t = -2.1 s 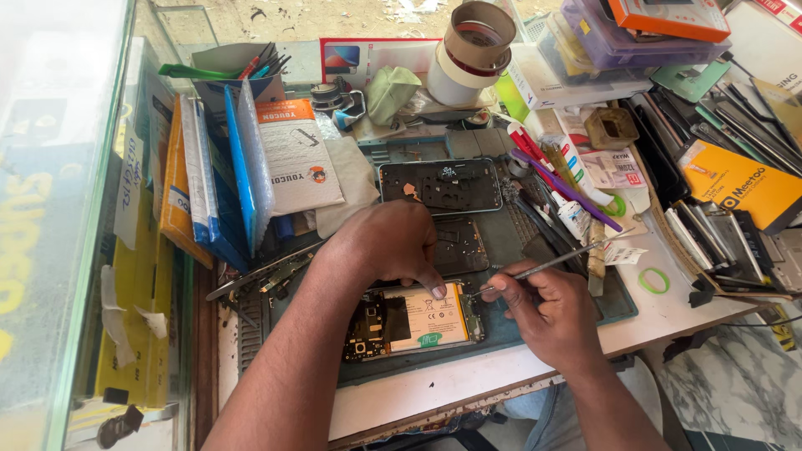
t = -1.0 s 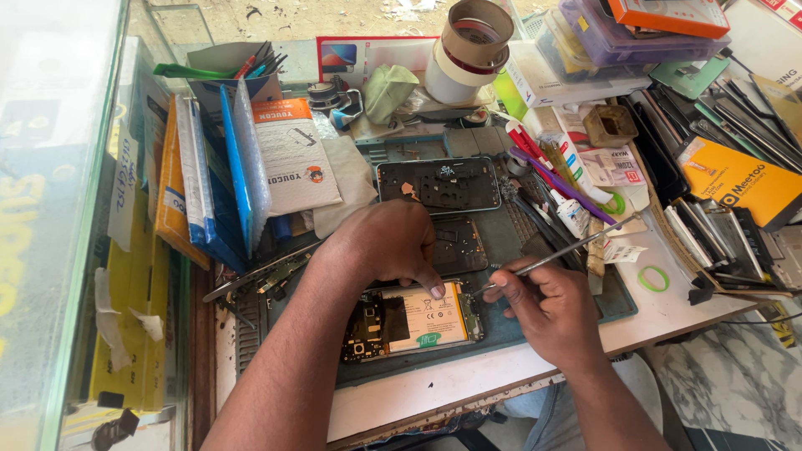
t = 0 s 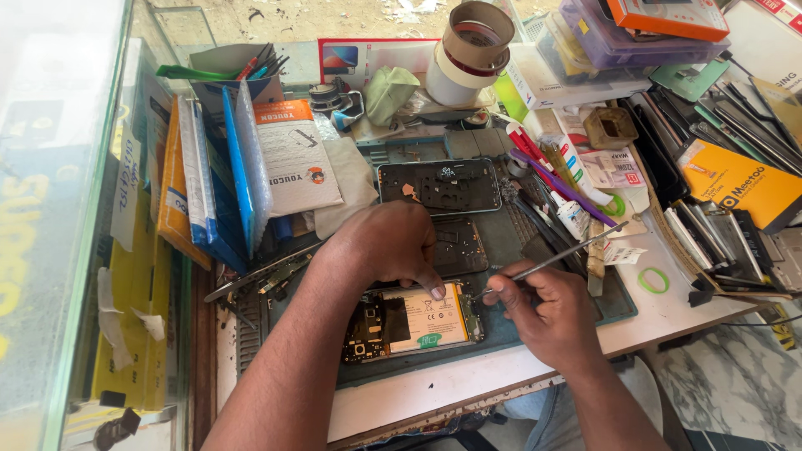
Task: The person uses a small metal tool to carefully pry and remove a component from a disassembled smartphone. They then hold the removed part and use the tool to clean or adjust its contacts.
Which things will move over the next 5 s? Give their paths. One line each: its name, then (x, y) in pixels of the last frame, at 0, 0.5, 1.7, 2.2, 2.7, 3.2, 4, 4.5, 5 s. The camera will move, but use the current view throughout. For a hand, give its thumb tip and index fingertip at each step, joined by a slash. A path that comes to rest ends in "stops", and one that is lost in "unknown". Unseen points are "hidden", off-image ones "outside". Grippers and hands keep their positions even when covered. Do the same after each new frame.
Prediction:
thin metal pry tool: (553, 261) (556, 259) (558, 262) (553, 264) (550, 263) (555, 274) (554, 282) stops

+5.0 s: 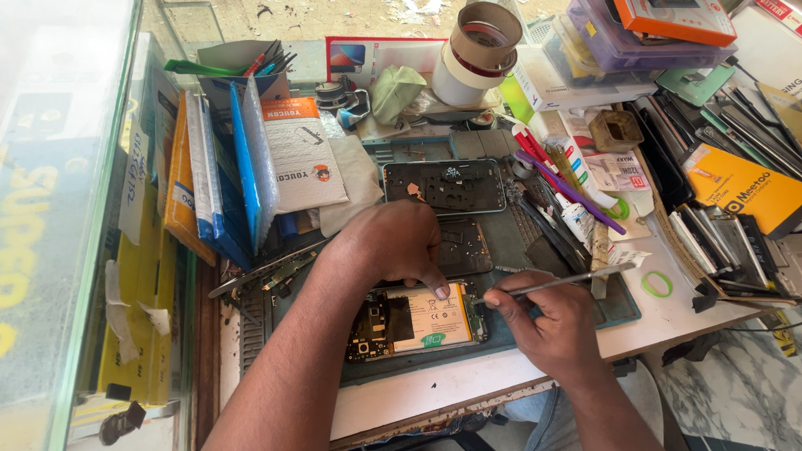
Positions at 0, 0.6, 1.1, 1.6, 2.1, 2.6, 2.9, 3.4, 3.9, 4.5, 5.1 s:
thin metal pry tool: (555, 283) (555, 284) (563, 290) (572, 287) (560, 294) (561, 298) (560, 297) (561, 295) (557, 275) (556, 267) (561, 269)

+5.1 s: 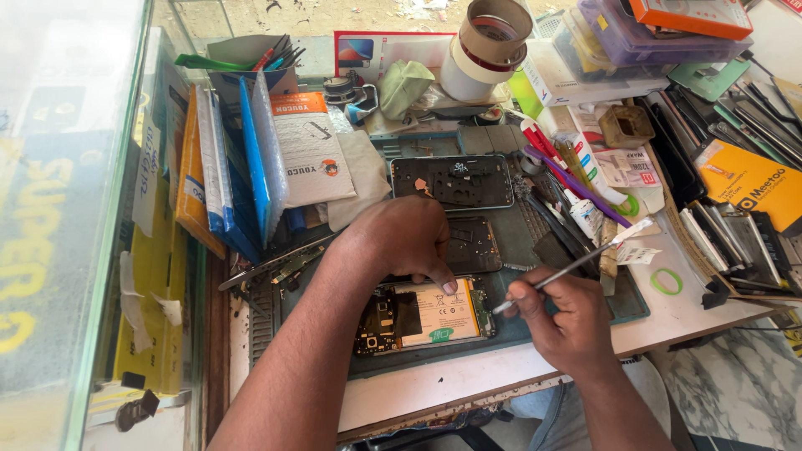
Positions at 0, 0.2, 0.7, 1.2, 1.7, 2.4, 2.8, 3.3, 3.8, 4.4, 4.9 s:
thin metal pry tool: (571, 267) (566, 271) (562, 273) (559, 273) (557, 271) (555, 275) (558, 280) stops
right hand: (511, 285)/(512, 294) (507, 293)/(509, 299) (503, 297)/(512, 305) (506, 293)/(513, 303) (503, 296)/(510, 306) (501, 298)/(510, 308) (499, 308)/(507, 316) (503, 309)/(504, 317) (505, 308)/(505, 317) (503, 308)/(507, 316) (495, 313)/(506, 313)

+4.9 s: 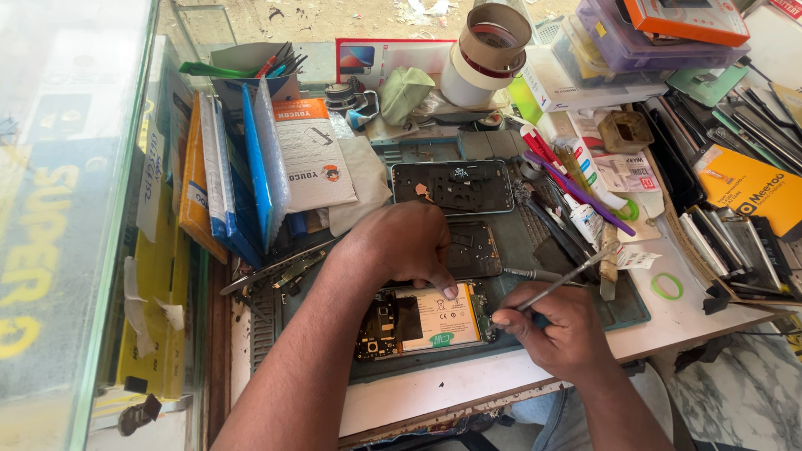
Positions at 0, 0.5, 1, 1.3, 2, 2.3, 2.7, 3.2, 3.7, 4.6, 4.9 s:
thin metal pry tool: (555, 286) (555, 290) (559, 290) (557, 296) (560, 286) (558, 283) (560, 281) (558, 285) (571, 286) (573, 282) (573, 277)
right hand: (496, 317)/(508, 316) (497, 316)/(508, 319) (501, 319)/(501, 322) (501, 319)/(504, 321) (504, 308)/(509, 315) (506, 309)/(510, 318) (506, 307)/(510, 317) (503, 310)/(508, 319) (507, 290)/(500, 284) stops

